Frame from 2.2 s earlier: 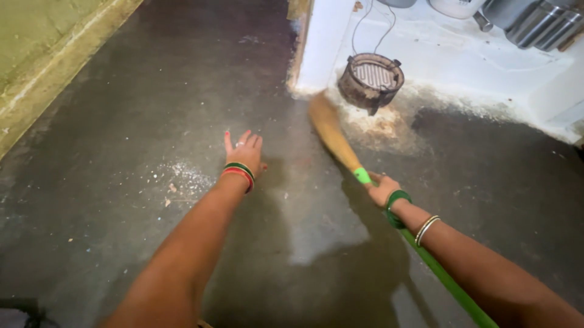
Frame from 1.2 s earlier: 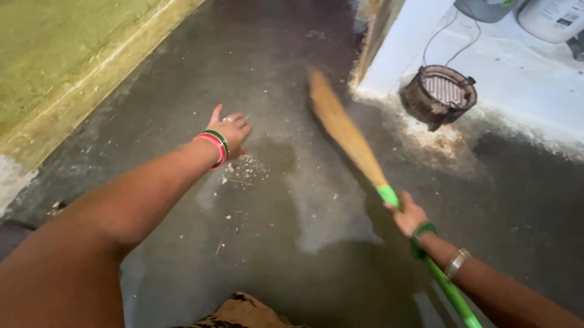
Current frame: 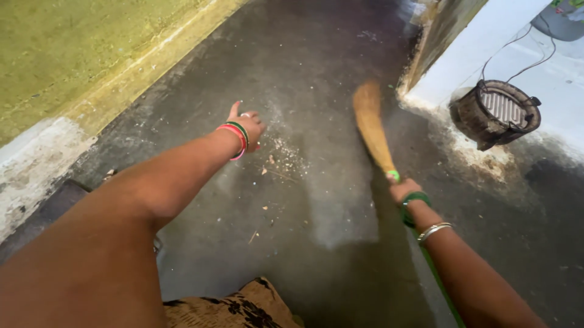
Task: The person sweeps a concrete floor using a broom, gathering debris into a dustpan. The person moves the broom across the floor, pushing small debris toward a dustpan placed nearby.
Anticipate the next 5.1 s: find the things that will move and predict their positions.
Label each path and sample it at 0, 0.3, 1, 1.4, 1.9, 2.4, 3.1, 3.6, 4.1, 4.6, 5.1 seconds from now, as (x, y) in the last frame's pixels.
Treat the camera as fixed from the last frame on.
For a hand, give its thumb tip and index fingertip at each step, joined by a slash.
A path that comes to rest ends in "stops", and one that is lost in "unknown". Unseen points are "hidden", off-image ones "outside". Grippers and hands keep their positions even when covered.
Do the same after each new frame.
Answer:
grass broom with green handle: (391, 173) (335, 161) (354, 158) (373, 157) (384, 173) (358, 123) (288, 113) (298, 257) (232, 188) (215, 163) (315, 123)
left hand: (257, 148)/(262, 127) (253, 146)/(254, 126) (252, 145)/(257, 126) (259, 147)/(266, 128) (274, 160)/(278, 141) (351, 145)/(339, 145) (288, 126)/(276, 121) (292, 272)/(300, 244) (231, 205)/(224, 182) (217, 178)/(206, 158) (308, 135)/(301, 125)
right hand: (388, 175)/(401, 185) (334, 168)/(343, 159) (354, 169)/(358, 148) (373, 170)/(380, 150) (383, 184)/(390, 165) (361, 126)/(352, 129) (403, 166)/(403, 163) (440, 178)/(440, 174) (418, 172)/(417, 168) (397, 164)/(397, 161) (299, 164)/(308, 153)

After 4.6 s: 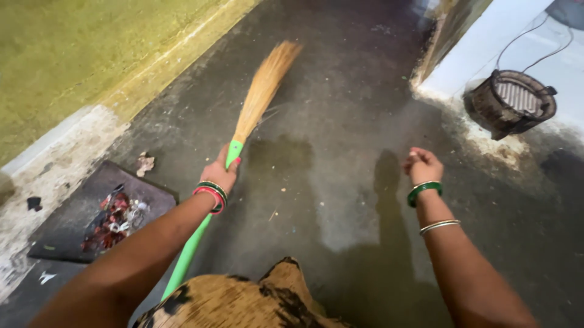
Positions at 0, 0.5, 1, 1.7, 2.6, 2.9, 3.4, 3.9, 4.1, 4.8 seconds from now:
grass broom with green handle: (235, 147) (331, 112) (402, 133) (332, 46) (428, 70) (372, 77) (360, 55) (392, 37) (408, 33) (383, 61)
left hand: (237, 161)/(227, 142) (324, 124)/(317, 114) (324, 138)/(319, 123) (294, 62)/(290, 50) (318, 97)/(313, 86) (326, 103)/(320, 91) (329, 103)/(320, 99) (383, 123)/(377, 105) (386, 116)/(377, 97) (330, 91)/(329, 65)
right hand: (413, 153)/(412, 150) (315, 150)/(324, 140) (390, 161)/(391, 156) (342, 77)/(346, 76) (421, 89)/(416, 93) (379, 106)/(380, 112) (377, 84)/(375, 78) (375, 79)/(377, 74) (381, 90)/(385, 92) (383, 107)/(391, 104)

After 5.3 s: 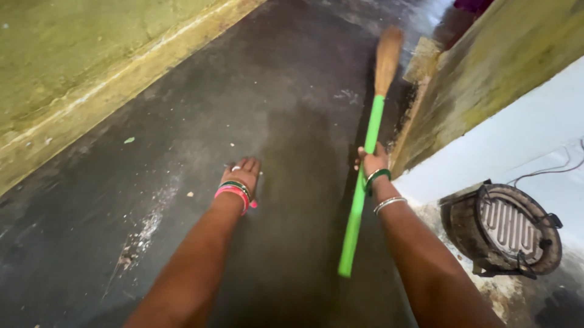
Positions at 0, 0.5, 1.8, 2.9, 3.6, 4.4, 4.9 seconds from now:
grass broom with green handle: (378, 105) (401, 99) (302, 77) (316, 112) (198, 157) (188, 147) (244, 156)
left hand: (252, 205)/(257, 161) (253, 197)/(257, 166) (250, 174)/(251, 153) (235, 193)/(228, 183) (205, 142)/(204, 149) (170, 118)/(177, 126) outside
right hand: (357, 149)/(364, 144) (368, 143)/(367, 140) (344, 148)/(344, 127) (347, 186)/(355, 175) (316, 225)/(316, 203) (267, 196)/(269, 173) (319, 188)/(322, 169)

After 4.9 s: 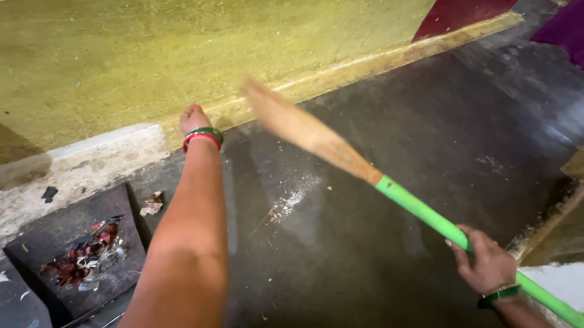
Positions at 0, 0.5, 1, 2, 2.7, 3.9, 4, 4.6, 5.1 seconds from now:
grass broom with green handle: (384, 185) (477, 172) (482, 226) (458, 201) (466, 174) (570, 167) (580, 161) (544, 86) (503, 83)
left hand: (207, 103)/(206, 107) (261, 144)/(264, 140) (276, 156)/(280, 150) (325, 192)/(332, 177) (349, 222)/(358, 189) (355, 198)/(361, 172) (356, 196)/(362, 171) (351, 191)/(351, 175) (354, 187)/(352, 175)
right hand: (451, 242)/(460, 226) (490, 241)/(503, 239) (476, 274)/(487, 274) (449, 267)/(473, 259) (430, 264)/(435, 261) (509, 213)/(517, 216) (511, 211)/(520, 212) (518, 115)/(517, 118) (504, 159)/(515, 149)

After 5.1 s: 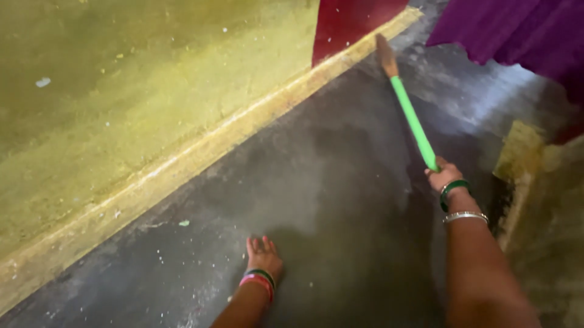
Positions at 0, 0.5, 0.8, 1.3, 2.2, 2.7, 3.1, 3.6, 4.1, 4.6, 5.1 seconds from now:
grass broom with green handle: (400, 90) (347, 164) (318, 202) (309, 205) (341, 228) (287, 254) (233, 272) (236, 299) (319, 276) outside (304, 323)
left hand: (274, 259)/(271, 240) (261, 291)/(262, 247) (243, 299)/(249, 271) outside/(191, 302) (185, 325)/(191, 302) (181, 320)/(177, 299) (172, 300)/(175, 300) (239, 290)/(237, 276) (180, 302)/(187, 287) (155, 319)/(153, 308) (151, 324)/(153, 314)
right hand: (428, 170)/(436, 156) (447, 319)/(446, 284) outside (372, 293)/(378, 262) outside/(442, 308) outside outside outside outside/(370, 320) outside outside

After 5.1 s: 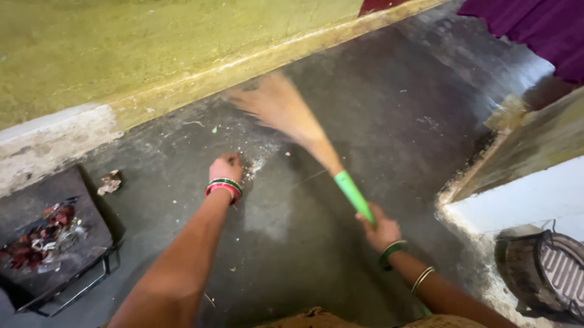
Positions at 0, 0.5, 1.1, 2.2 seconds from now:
grass broom with green handle: (343, 179) (441, 156) (305, 146) (354, 195)
left hand: (237, 160)/(236, 156) (236, 164)/(235, 160) (195, 186)/(203, 167) (120, 245)/(125, 242)
right hand: (359, 215)/(368, 202) (442, 175)/(447, 191) (327, 170)/(331, 159) (360, 224)/(375, 221)

